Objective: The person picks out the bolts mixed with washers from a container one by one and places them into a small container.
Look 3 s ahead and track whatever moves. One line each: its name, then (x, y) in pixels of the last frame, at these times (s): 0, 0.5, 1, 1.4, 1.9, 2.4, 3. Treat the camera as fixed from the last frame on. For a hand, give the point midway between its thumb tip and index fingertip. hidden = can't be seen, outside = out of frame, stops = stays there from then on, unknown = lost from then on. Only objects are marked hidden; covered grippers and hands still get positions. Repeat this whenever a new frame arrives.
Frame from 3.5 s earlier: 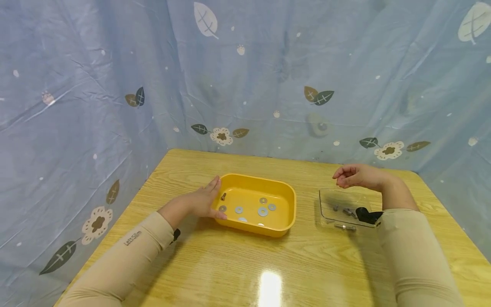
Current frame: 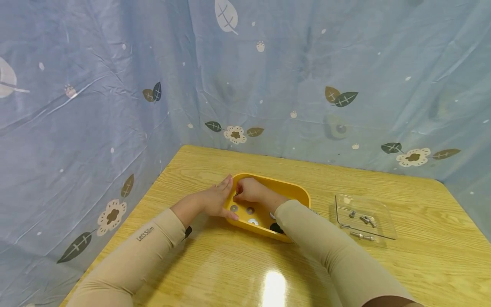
small dark metal bolt: (239, 193) (241, 192) (248, 185) (271, 177) (326, 176) (356, 194) (358, 204)
right hand: (237, 198) (240, 199) (249, 191) (272, 180) (328, 178) (358, 197) (362, 208)

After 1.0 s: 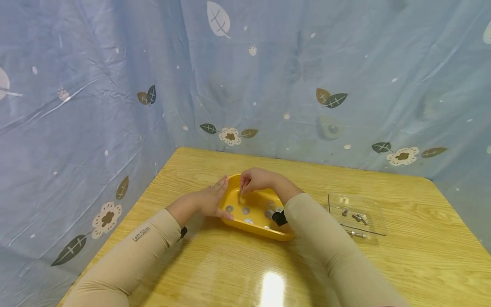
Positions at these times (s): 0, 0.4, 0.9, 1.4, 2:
small dark metal bolt: (242, 185) (264, 177) (317, 175) (346, 192) (348, 202)
right hand: (243, 191) (265, 180) (319, 177) (349, 195) (353, 206)

